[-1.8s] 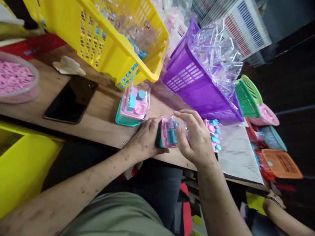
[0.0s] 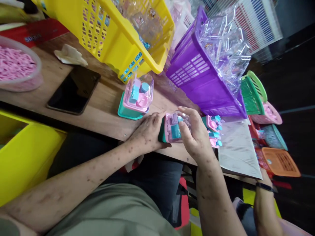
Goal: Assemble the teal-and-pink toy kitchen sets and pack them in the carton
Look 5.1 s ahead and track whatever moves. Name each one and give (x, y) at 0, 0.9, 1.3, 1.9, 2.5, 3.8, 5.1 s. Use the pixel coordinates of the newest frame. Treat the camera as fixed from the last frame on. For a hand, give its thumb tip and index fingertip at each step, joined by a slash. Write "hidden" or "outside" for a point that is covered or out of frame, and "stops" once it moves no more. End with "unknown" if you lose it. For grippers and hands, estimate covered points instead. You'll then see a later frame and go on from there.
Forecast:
teal-and-pink toy kitchen set: (172, 128) (169, 134) (169, 129) (172, 112) stops
teal-and-pink toy kitchen set: (214, 140) (214, 140) (214, 140) (213, 148) (182, 137) (188, 139) (189, 141)
clear plastic cover: hidden hidden hidden hidden hidden (207, 138) (201, 139)
left hand: (167, 146)/(169, 113) (170, 146)/(169, 115) (169, 148)/(168, 115) (174, 160)/(185, 155) (172, 150)/(182, 123) (178, 153)/(188, 123) (178, 152)/(188, 127)
right hand: (179, 122)/(178, 111) (156, 105)/(163, 101) (172, 107)/(167, 106) (214, 141)/(217, 135) (248, 14)/outside (207, 118)/(193, 121) (196, 137)/(187, 125)

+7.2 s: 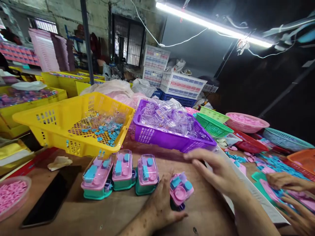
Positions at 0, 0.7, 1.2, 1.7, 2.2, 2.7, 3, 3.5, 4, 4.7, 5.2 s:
teal-and-pink toy kitchen set: (180, 191) (181, 197) (195, 193) (188, 191) (184, 196) (185, 198) (184, 198) (186, 198) (187, 199) (187, 198) (190, 203)
clear plastic cover: hidden (171, 132) outside outside (198, 198) (179, 197) (176, 197) (182, 197) (181, 197) (182, 196) (183, 197)
left hand: (185, 219)/(173, 171) (181, 221)/(176, 180) (183, 207)/(177, 188) (184, 224)/(179, 180) (185, 228)/(177, 180) (186, 227)/(178, 183) (186, 225)/(179, 184) (186, 228)/(177, 184) (185, 225)/(177, 187) (185, 227)/(176, 188) (187, 230)/(178, 189)
right hand: (191, 159)/(184, 158) (182, 143)/(184, 141) outside outside (192, 206)/(195, 178) (174, 201)/(170, 190) (170, 187)/(171, 187) (174, 193)/(173, 180) (177, 197)/(171, 181) stops

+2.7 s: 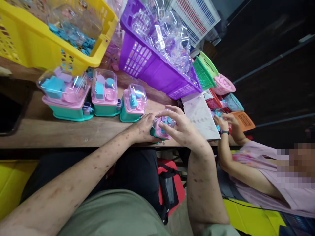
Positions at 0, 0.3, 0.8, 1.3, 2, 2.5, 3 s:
right hand: (162, 125)/(159, 118) (160, 115)/(159, 117) (162, 121)/(162, 112) (163, 124)/(160, 113) (162, 124)/(159, 113) (164, 123)/(161, 113) (165, 121)/(162, 112)

